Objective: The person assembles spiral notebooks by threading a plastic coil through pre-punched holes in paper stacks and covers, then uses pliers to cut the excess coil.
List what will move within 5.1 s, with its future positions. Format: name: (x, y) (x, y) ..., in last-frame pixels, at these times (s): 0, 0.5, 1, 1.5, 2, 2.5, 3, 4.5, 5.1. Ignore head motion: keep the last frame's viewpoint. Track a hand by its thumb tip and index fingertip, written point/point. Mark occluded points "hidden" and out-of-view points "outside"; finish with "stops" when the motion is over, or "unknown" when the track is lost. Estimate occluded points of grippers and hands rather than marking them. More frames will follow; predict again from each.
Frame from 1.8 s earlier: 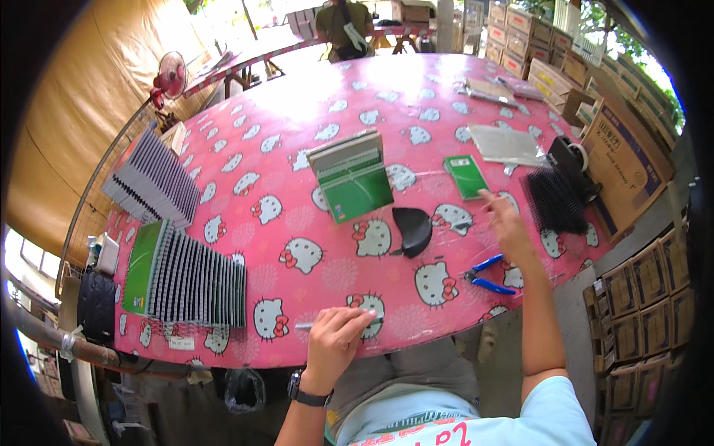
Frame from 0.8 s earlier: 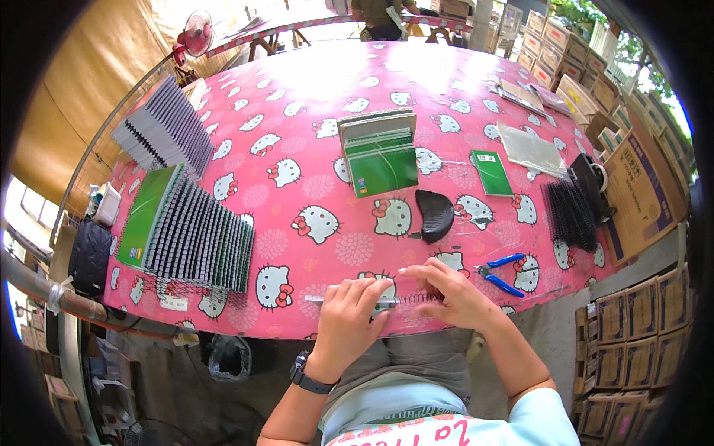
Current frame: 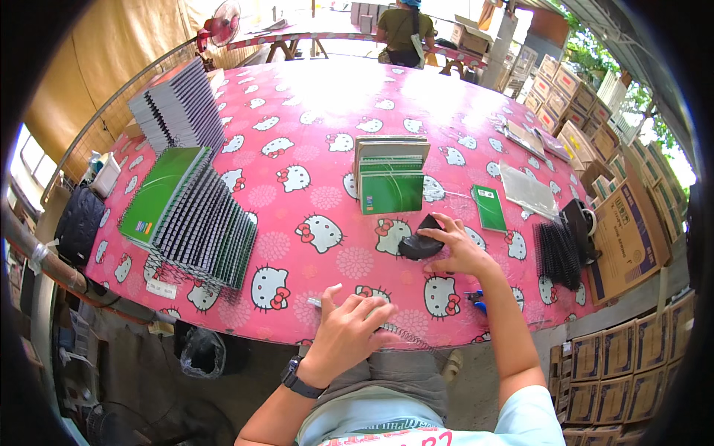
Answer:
green-covered notebook: (353, 314) (354, 319) (350, 317) (352, 317) (352, 324) (349, 325) (375, 329) (374, 330) (381, 318)
black rubber pad: (422, 242) (404, 315) (396, 314) (393, 308) (390, 326) (394, 334) (403, 308) (395, 280) (395, 280)
black spiral coil: (406, 336) (410, 346) (418, 336) (393, 326) (414, 347) (382, 336) (430, 342) (394, 328) (390, 307)
left hand: (394, 332)/(387, 318) (362, 328)/(355, 315) (364, 326)/(354, 314) (359, 327)/(352, 312) (362, 333)/(332, 299) (360, 334)/(330, 308) (371, 332)/(383, 317) (379, 330)/(379, 327) (383, 312)/(381, 304)
right hand: (427, 271)/(420, 234) (416, 323)/(400, 310) (402, 311)/(391, 298) (404, 314)/(389, 299) (416, 337)/(387, 323) (417, 344)/(394, 326) (444, 308)/(407, 304) (399, 334)/(396, 324) (400, 313)/(400, 301)

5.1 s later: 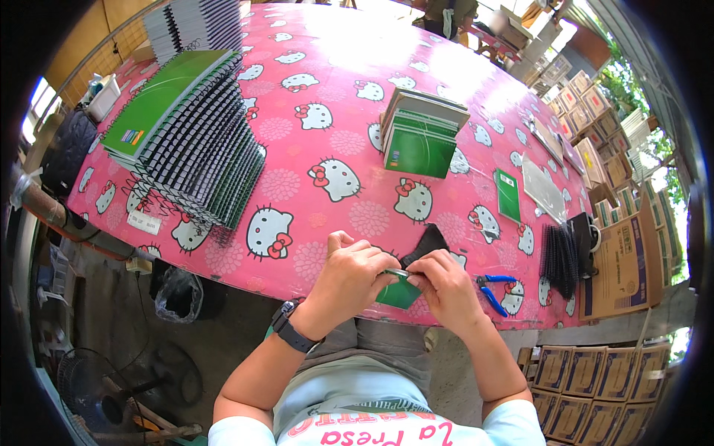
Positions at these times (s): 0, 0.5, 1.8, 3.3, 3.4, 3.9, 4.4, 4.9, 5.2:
green-covered notebook: (390, 285) (388, 284) (373, 296) (382, 284) (376, 281) (370, 302) (373, 297) (369, 295) (367, 305)
black rubber pad: (428, 244) (428, 244) (427, 269) (400, 230) stops
black spiral coil: (402, 274) (402, 280) (389, 303) (382, 273) (379, 266) (367, 285) (372, 277) (380, 282) (383, 290)
left hand: (394, 279)/(393, 270) (385, 282)/(385, 274) (361, 299)/(351, 281) (354, 277)/(345, 268) (353, 274)/(345, 268) (365, 296)/(357, 281) (360, 281)/(358, 268) (358, 285)/(357, 268) (364, 293)/(362, 279)
right hand: (411, 283)/(414, 270) (412, 289)/(404, 259) (434, 298)/(419, 272) (390, 263)/(398, 230) (381, 283)/(385, 248) (357, 310)/(360, 260) (375, 283)/(380, 270) (366, 287)/(370, 262) (364, 294)/(376, 275)

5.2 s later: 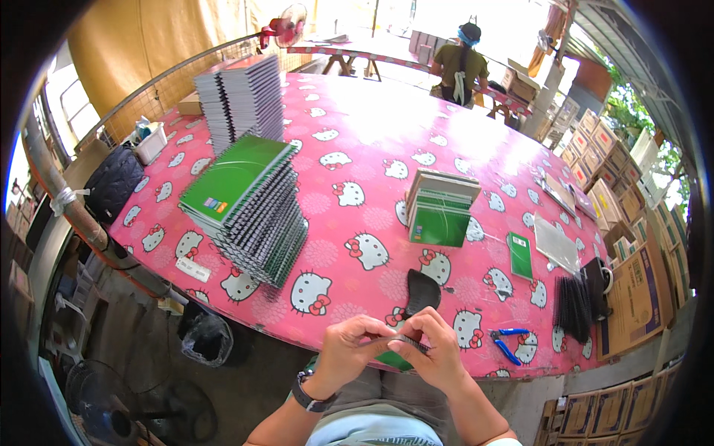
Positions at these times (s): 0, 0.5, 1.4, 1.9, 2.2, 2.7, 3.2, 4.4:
green-covered notebook: (394, 350) (365, 338) (229, 173) stops
green-covered notebook: (438, 227) (438, 227) (438, 227) (438, 227) (442, 229) (400, 326) (402, 334) (392, 334)
black spiral coil: (407, 340) (376, 325) hidden hidden hidden hidden hidden hidden
left hand: (391, 343)/(390, 332) (374, 329)/(354, 288) (183, 175)/(209, 165) (127, 247)/(139, 211) (237, 325)/(225, 301) (374, 328)/(370, 307) (400, 339)/(414, 330) (406, 346)/(418, 342)
right hand: (391, 342)/(402, 328) (377, 322)/(381, 309) (280, 131)/(273, 140) (432, 194)/(438, 183) (461, 236)/(465, 234) (432, 338)/(440, 326) (459, 303)/(455, 299) (440, 348)/(439, 335)

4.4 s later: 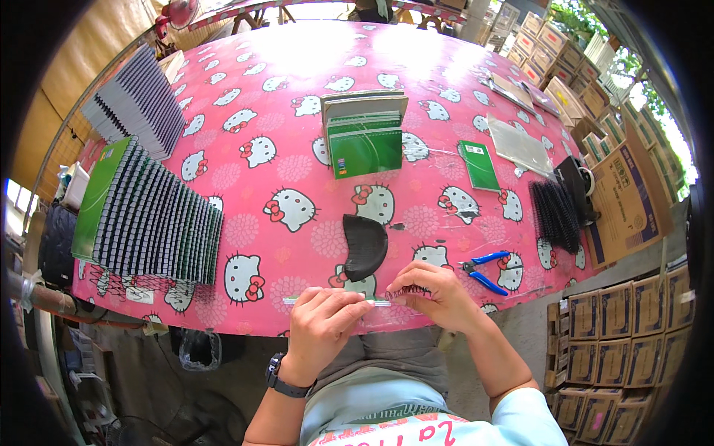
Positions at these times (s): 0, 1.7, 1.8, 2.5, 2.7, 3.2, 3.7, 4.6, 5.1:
green-covered notebook: (337, 302) (337, 301) (338, 300) (336, 295) (340, 299) (330, 295) (319, 288) (321, 291) (320, 297)
black rubber pad: (365, 245) (365, 245) (365, 245) (412, 261) (405, 305) (400, 262) (413, 238) stops
black spiral coil: (413, 291) (416, 314) (418, 315) (396, 321) (410, 322) (415, 315) (392, 285) (388, 292) (395, 296)
left hand: (359, 311)/(369, 305) (378, 312)/(380, 299) (379, 312)/(380, 300) (376, 318)/(369, 306) (358, 310)/(349, 301) (357, 305)/(346, 297) (354, 293)/(351, 284) (357, 298)/(360, 287) (361, 301)/(358, 292)
right hand: (401, 302)/(393, 290) (391, 262)/(375, 226) (388, 264)/(369, 228) (429, 273)/(409, 257) (437, 309)/(404, 300) (412, 287)/(407, 254) (395, 292)/(393, 283) (388, 296)/(382, 285) (381, 306)/(381, 288)

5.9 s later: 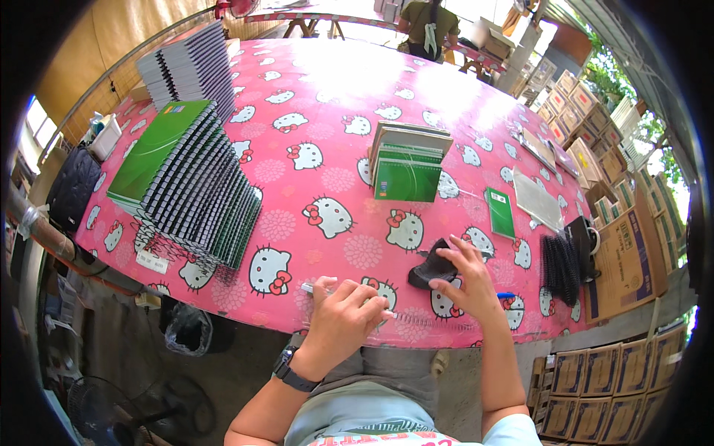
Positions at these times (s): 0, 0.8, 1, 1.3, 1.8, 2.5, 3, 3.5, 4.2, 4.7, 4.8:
green-covered notebook: (347, 301) (348, 299) (349, 300) (348, 309) (343, 304) (330, 317) (316, 343) (214, 338) (147, 160) (145, 148) (151, 145)
black rubber pad: (433, 265) (393, 297) (395, 312) (384, 287) (371, 278) (386, 252) stops
black spiral coil: (431, 322) (413, 328) (383, 315) (389, 327) (377, 304) (353, 300) (348, 315) (297, 294) hidden hidden hidden
left hand: (387, 315)/(385, 302) (369, 315)/(364, 299) (370, 315)/(366, 268) (363, 309)/(340, 254) (348, 297)/(334, 279) (346, 305)/(337, 291) (339, 319)/(328, 305) (303, 308)/(265, 270) (124, 173)/(117, 165) (108, 170)/(137, 148) (102, 185)/(131, 157)
right hand: (428, 289)/(436, 257) (412, 321)/(394, 303) (402, 309)/(393, 293) (393, 308)/(382, 290) (386, 288)/(367, 280) (337, 312)/(342, 288) (326, 328)/(336, 306) (304, 305)/(299, 282) (203, 116)/(208, 106) (214, 92)/(215, 98) (231, 95)/(225, 105)

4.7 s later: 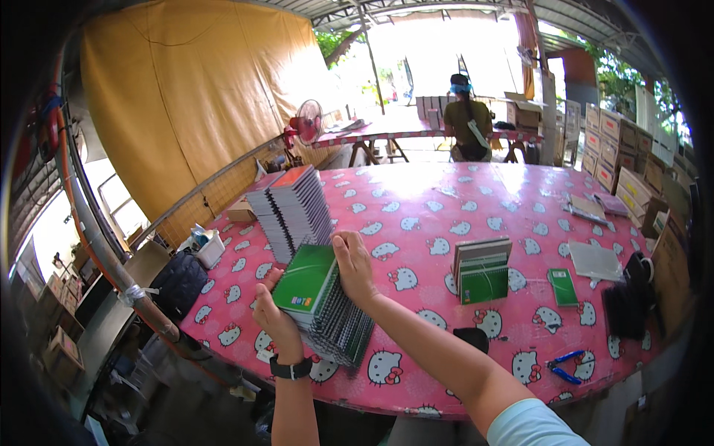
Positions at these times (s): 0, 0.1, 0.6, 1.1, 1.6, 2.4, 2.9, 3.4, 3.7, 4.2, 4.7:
green-covered notebook: (484, 285) (484, 285) (484, 285) (481, 288) (470, 356) (443, 391) (446, 388) (440, 385) stops
black spiral coil: hidden hidden hidden hidden hidden hidden (614, 294) (503, 377) (497, 378) (515, 364) (496, 387)
left hand: (256, 286)/(274, 273) (248, 295)/(267, 278) (260, 319)/(280, 308) (282, 404)/(274, 387) (458, 363)/(435, 337) (459, 393)/(471, 383) (461, 394)/(473, 383) (460, 387)/(469, 376) (460, 389)/(471, 380) (462, 390)/(473, 381) (472, 396)/(477, 384)
right hand: (338, 238)/(335, 241) (350, 241)/(342, 245) (362, 251)/(352, 260) (505, 282)/(510, 276) (503, 350)/(508, 347) (571, 311)/(571, 312) (601, 299)/(608, 290) (495, 383)/(491, 371) (485, 386)/(481, 374) (487, 384)/(485, 379) (486, 383)/(478, 359)

